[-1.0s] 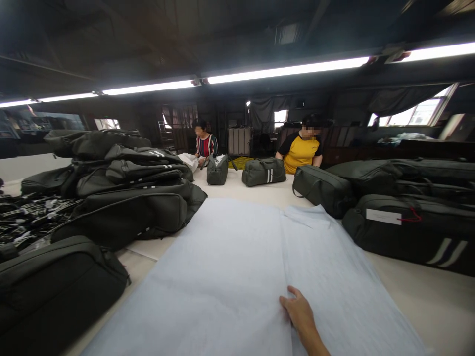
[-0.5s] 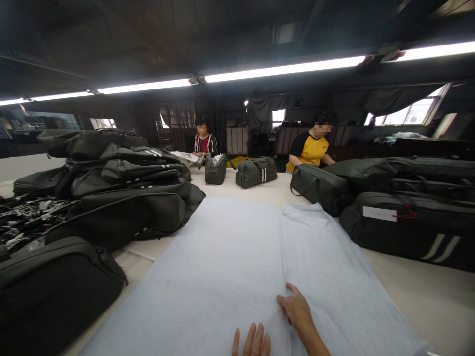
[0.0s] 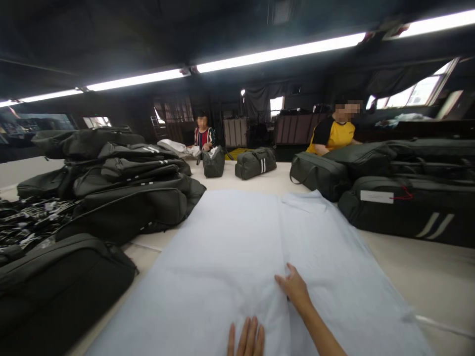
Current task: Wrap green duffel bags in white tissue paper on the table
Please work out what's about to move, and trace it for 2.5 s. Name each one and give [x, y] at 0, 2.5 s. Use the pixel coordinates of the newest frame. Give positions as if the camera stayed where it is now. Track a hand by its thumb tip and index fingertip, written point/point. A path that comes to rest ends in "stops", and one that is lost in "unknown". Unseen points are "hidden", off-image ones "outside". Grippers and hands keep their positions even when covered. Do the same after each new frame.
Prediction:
left hand: [258, 338]/[263, 323] [248, 335]/[250, 314]
right hand: [280, 270]/[287, 259] [257, 278]/[257, 260]

